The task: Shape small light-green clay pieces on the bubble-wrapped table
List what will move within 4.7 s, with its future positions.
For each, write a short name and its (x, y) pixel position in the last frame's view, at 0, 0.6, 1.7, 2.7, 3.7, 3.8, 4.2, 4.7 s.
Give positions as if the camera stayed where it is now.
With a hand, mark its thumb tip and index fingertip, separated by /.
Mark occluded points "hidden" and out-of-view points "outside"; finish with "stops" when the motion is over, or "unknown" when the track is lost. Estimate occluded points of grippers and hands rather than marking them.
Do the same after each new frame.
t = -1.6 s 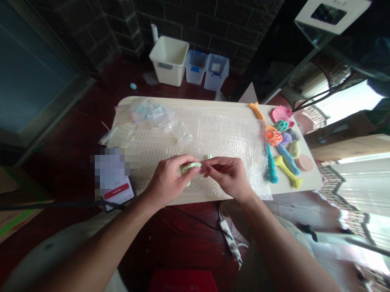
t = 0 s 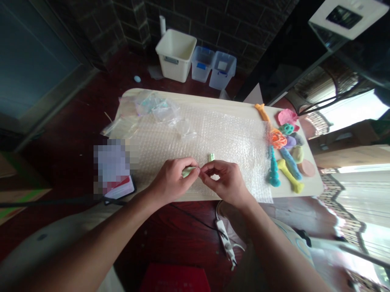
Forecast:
large light-green clay lump: (188, 171) (191, 174) (175, 167) (183, 159) (178, 164) stops
left hand: (199, 170)/(200, 175) (199, 175)/(200, 181) (185, 156)/(185, 161) (193, 159)/(196, 148) (212, 167)/(213, 155) (212, 166)/(213, 154) (212, 166)/(216, 153) (215, 164)/(214, 152)
right hand: (201, 175)/(199, 175) (202, 180)/(200, 180) (240, 148)/(242, 148) (235, 151)/(234, 154) (228, 165)/(230, 162) (226, 168)/(227, 163) (225, 175)/(218, 169) (240, 156)/(240, 160)

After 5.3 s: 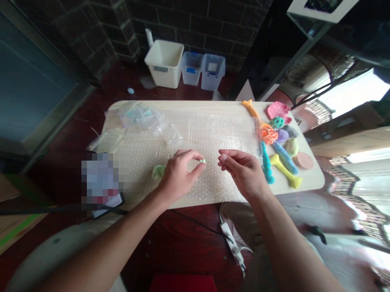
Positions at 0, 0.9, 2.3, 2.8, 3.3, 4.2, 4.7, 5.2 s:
small ridged light-green clay piece: (202, 161) (151, 149) (180, 161) (181, 160) (184, 160) (179, 158) (181, 159) (184, 162)
left hand: (203, 163)/(203, 161) (145, 145)/(151, 141) (176, 158)/(178, 157) (179, 163)/(178, 156) (183, 166)/(182, 158) (178, 162)/(178, 156) (179, 163)/(178, 156) (182, 167)/(179, 160)
right hand: (220, 156)/(219, 154) (176, 153)/(176, 155) (189, 164)/(192, 163) (185, 166)/(190, 164) (183, 166)/(186, 165) (188, 163)/(194, 158) (187, 164)/(192, 158) (188, 161)/(191, 166)

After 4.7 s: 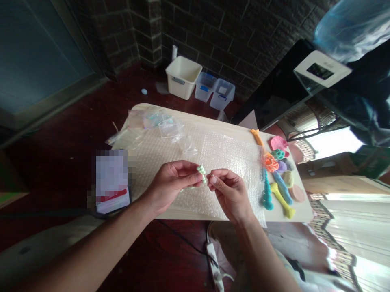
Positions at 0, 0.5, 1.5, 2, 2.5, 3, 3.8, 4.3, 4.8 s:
small ridged light-green clay piece: (202, 173) (204, 175) (202, 176) (202, 175) (203, 177) (203, 177) (200, 182) stops
left hand: (205, 177)/(201, 170) (206, 181)/(201, 173) (206, 180)/(200, 173) (206, 179)/(203, 167) (204, 179)/(202, 169) (204, 180)/(204, 170) (204, 187)/(206, 176) (206, 184)/(208, 176) (205, 183)/(207, 176)
right hand: (211, 179)/(213, 174) (212, 176)/(211, 181) (207, 179)/(205, 181) (208, 180)/(207, 183) (210, 179)/(208, 180) (207, 182)/(207, 184) (205, 192)/(203, 179) (202, 194)/(202, 181) (202, 194)/(203, 181)

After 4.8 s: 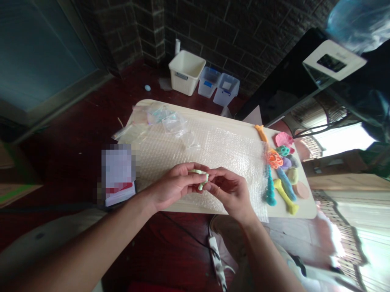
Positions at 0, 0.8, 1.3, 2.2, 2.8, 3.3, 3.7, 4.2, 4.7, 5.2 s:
small ridged light-green clay piece: (203, 176) (207, 171) (207, 173) (208, 174) (218, 172) (217, 172) (215, 169) stops
left hand: (208, 177)/(210, 171) (211, 178)/(207, 169) (211, 178)/(209, 172) (209, 176)/(208, 172) (189, 163)/(190, 160) (183, 170)/(193, 160) (195, 174)/(208, 171) (195, 168)/(200, 166) (194, 172)/(200, 167) (199, 174)/(206, 170)
right hand: (205, 188)/(206, 175) (211, 178)/(212, 177) (211, 180)/(211, 178) (208, 182)/(209, 173) (218, 176)/(219, 173) (221, 175)/(221, 171) (203, 184)/(202, 176) (202, 177)/(202, 172) (203, 177)/(200, 170) (208, 178)/(205, 174)

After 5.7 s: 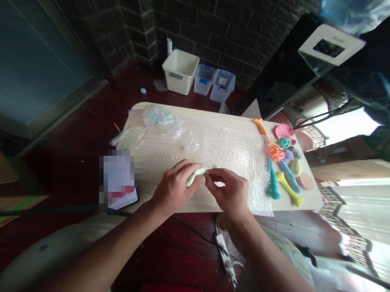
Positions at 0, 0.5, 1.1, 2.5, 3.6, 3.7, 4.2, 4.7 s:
large light-green clay lump: (195, 174) (196, 172) (198, 175) (195, 174) (192, 172) (192, 172) (186, 168) (181, 162)
left hand: (198, 174)/(205, 169) (199, 174)/(204, 169) (202, 177)/(209, 169) (205, 172)/(207, 165) (198, 159)/(198, 157) (198, 160)/(198, 158) (198, 162)/(199, 156) (209, 175)/(211, 177)
right hand: (206, 176)/(206, 175) (207, 175)/(207, 173) (207, 174)/(209, 175) (207, 177)/(205, 173) (231, 160)/(229, 167) (230, 161)/(229, 164) (216, 170)/(218, 174) (208, 180)/(203, 170)

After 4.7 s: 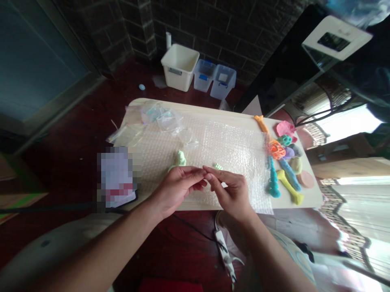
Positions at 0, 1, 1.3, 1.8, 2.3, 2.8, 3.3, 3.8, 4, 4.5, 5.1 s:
right hand: (207, 178)/(202, 168) (209, 179)/(205, 171) (209, 181)/(204, 172) (207, 182)/(204, 175) (208, 180)/(202, 175) (205, 181)/(203, 179) stops

